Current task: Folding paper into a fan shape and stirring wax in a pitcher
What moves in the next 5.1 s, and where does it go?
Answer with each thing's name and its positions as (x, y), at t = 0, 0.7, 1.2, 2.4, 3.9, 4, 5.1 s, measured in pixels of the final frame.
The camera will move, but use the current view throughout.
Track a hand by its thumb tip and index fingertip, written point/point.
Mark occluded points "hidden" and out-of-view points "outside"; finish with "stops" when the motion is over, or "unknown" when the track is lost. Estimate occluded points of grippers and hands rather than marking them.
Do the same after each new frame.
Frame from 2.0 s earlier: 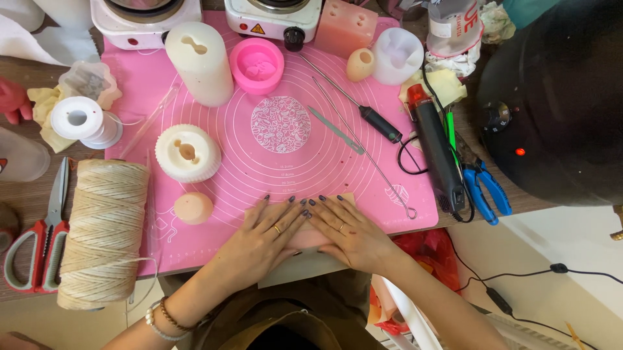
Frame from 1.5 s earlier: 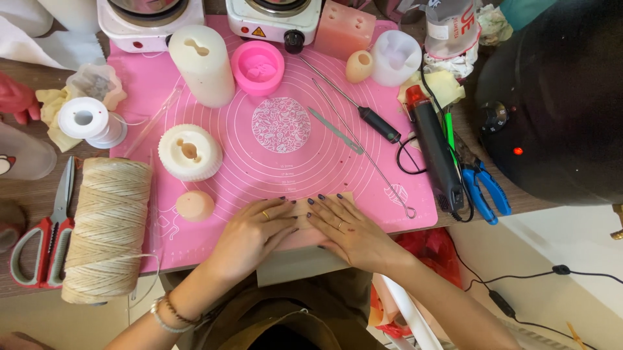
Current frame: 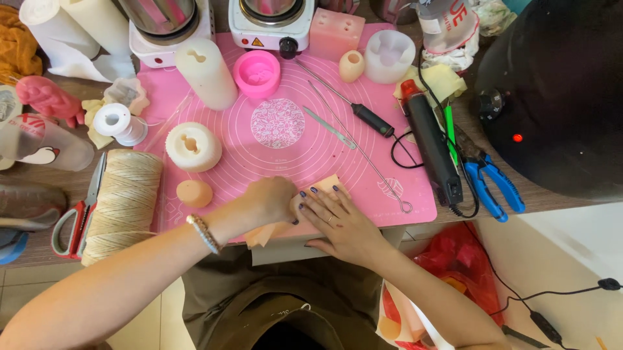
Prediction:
peach pleated paper sheet: (295, 224) (296, 217) (305, 180) (315, 189) (309, 186) (311, 185) (318, 156)
left hand: (293, 219)/(293, 206) (284, 210)/(281, 195) (290, 197)/(289, 178) (282, 217)/(279, 207) (269, 196)/(273, 171) (270, 191)/(272, 164) (264, 162)/(261, 137)
right hand: (305, 245)/(297, 208) (323, 209)/(330, 176) (366, 163)/(379, 118) (334, 157)/(333, 150) (356, 198)/(349, 189) (359, 191)/(349, 182) (362, 174)/(363, 152)

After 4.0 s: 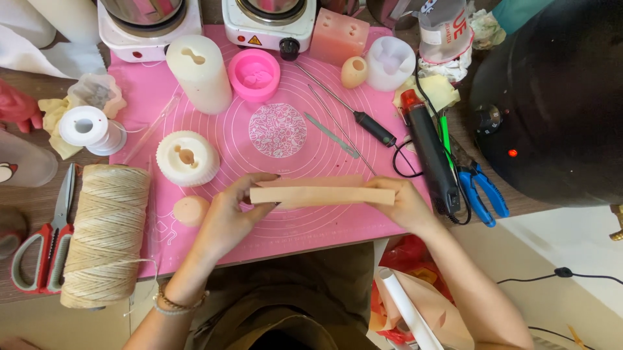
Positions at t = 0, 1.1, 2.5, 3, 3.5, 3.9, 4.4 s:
peach pleated paper sheet: (319, 197) (332, 170) (317, 202) (316, 201) (313, 198) (312, 197) (309, 192)
left hand: (276, 205)/(278, 175) (278, 179)/(277, 153) (263, 219)/(266, 201) (259, 222)/(267, 205) (261, 219)/(263, 199) (280, 239)/(278, 234) (315, 232)/(318, 210)
right hand: (366, 202)/(357, 193) (371, 186)/(372, 163) (350, 209)/(350, 202) (348, 212)/(349, 205) (348, 209)/(347, 200) (349, 203)/(346, 198) (346, 202)/(350, 185)

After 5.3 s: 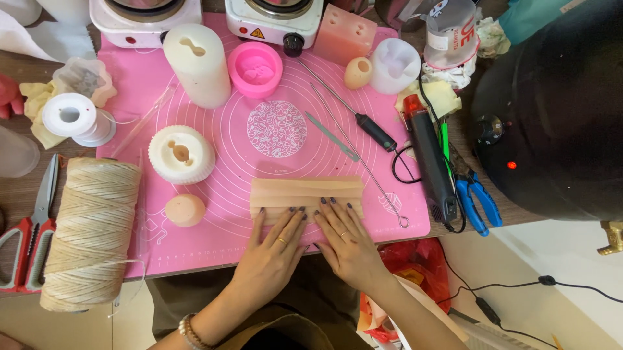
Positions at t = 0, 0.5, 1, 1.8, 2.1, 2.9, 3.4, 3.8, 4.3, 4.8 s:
peach pleated paper sheet: (307, 196) (305, 196) (304, 199) (315, 194) (317, 212) (324, 179) (323, 208) (316, 209) (315, 223) (335, 202)
left hand: (305, 245)/(306, 218) (284, 247)/(294, 227) (265, 228)/(261, 211) (298, 204)/(302, 193) (301, 199)/(306, 185) (234, 258)/(246, 154) (310, 205)/(268, 148) (296, 210)/(267, 164) (317, 233)/(314, 226) (296, 215)/(274, 161)
right hand: (318, 242)/(315, 214) (330, 232)/(315, 218) (333, 225)/(318, 218) (337, 196)/(328, 192) (342, 189)/(332, 177) (363, 193)/(361, 184) (383, 186)/(357, 175) (347, 236)/(361, 193) (339, 224)/(337, 218) (345, 253)/(333, 248)

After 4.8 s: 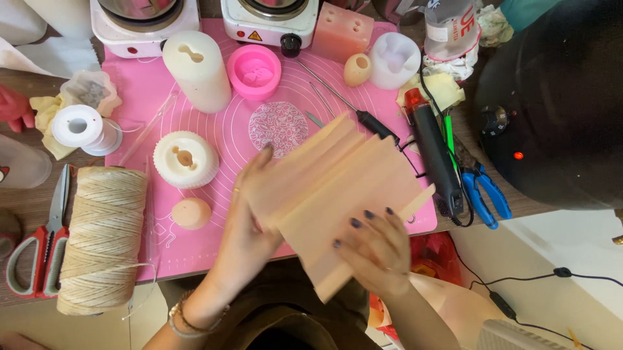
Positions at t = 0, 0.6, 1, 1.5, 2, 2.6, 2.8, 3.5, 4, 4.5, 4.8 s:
peach pleated paper sheet: (336, 199) (308, 198) (325, 220) (325, 233) (330, 213) (316, 229) (317, 229) (317, 227) (309, 231) (311, 229) (309, 234)
left hand: (297, 214)/(273, 161) (274, 192)/(241, 149) (286, 195)/(274, 147) (304, 217)/(303, 180) (301, 211)/(305, 187) (300, 206)/(300, 188) (299, 205)/(299, 187) (290, 202)/(295, 185) (286, 205)/(294, 192) (303, 230)/(298, 196) (295, 223)/(298, 200)
right hand: (347, 251)/(335, 246) (329, 212)/(332, 183) (326, 181)/(320, 168) (322, 202)/(317, 184) (269, 306)/(286, 275) (346, 266)/(347, 251) (354, 273)/(352, 250) (390, 290)/(368, 237) (313, 210)/(304, 189) (318, 216)/(309, 198) (315, 228)/(308, 203)

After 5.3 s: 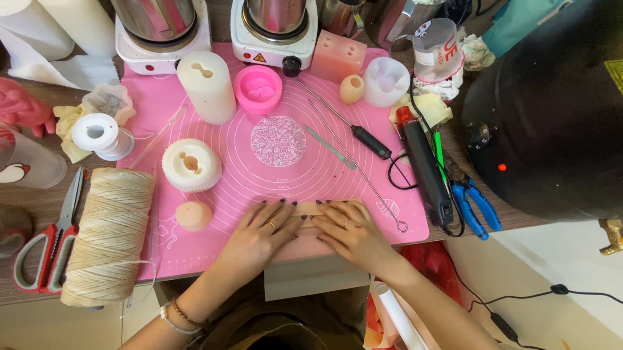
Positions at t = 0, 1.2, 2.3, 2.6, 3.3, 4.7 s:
peach pleated paper sheet: (311, 248) (313, 250) (322, 250) (323, 255) (327, 243) (326, 274)
left hand: (292, 235)/(299, 222) (295, 256)/(301, 222) (300, 253)/(304, 215) (301, 256)/(305, 218) (294, 253)/(301, 216) (303, 274)/(295, 267)
right hand: (319, 235)/(312, 220) (325, 245)/(322, 236) unknown

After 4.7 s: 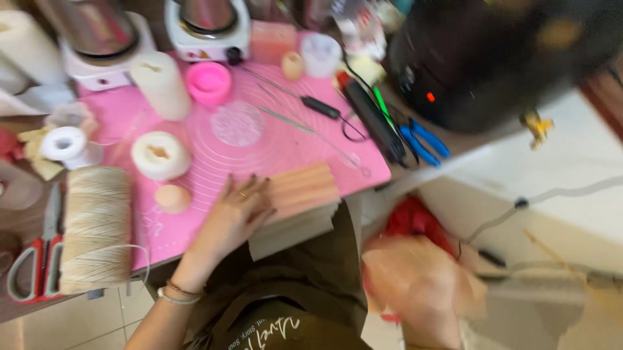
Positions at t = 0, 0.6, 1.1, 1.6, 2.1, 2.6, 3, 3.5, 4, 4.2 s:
peach pleated paper sheet: (294, 206) (279, 179) (269, 159) (268, 150) (270, 155) (272, 156) (271, 155) (273, 151) (270, 143) (277, 145)
left hand: (272, 213)/(263, 209) (251, 167)/(245, 169) (246, 152)/(234, 116) (247, 150)/(239, 122) (254, 155)/(242, 125) (251, 156)/(248, 130) (253, 157)/(247, 127) (252, 155)/(249, 135) (246, 143)/(248, 135) (248, 147)/(246, 134)
right hand: (367, 248)/(366, 241) (301, 164)/(278, 141) (277, 128)/(263, 126) (271, 127)/(260, 115) (267, 144)/(249, 123) (268, 142)/(260, 135) (265, 138)/(262, 134) (280, 137)/(267, 122) (304, 109)/(296, 89) (316, 127)/(308, 95)

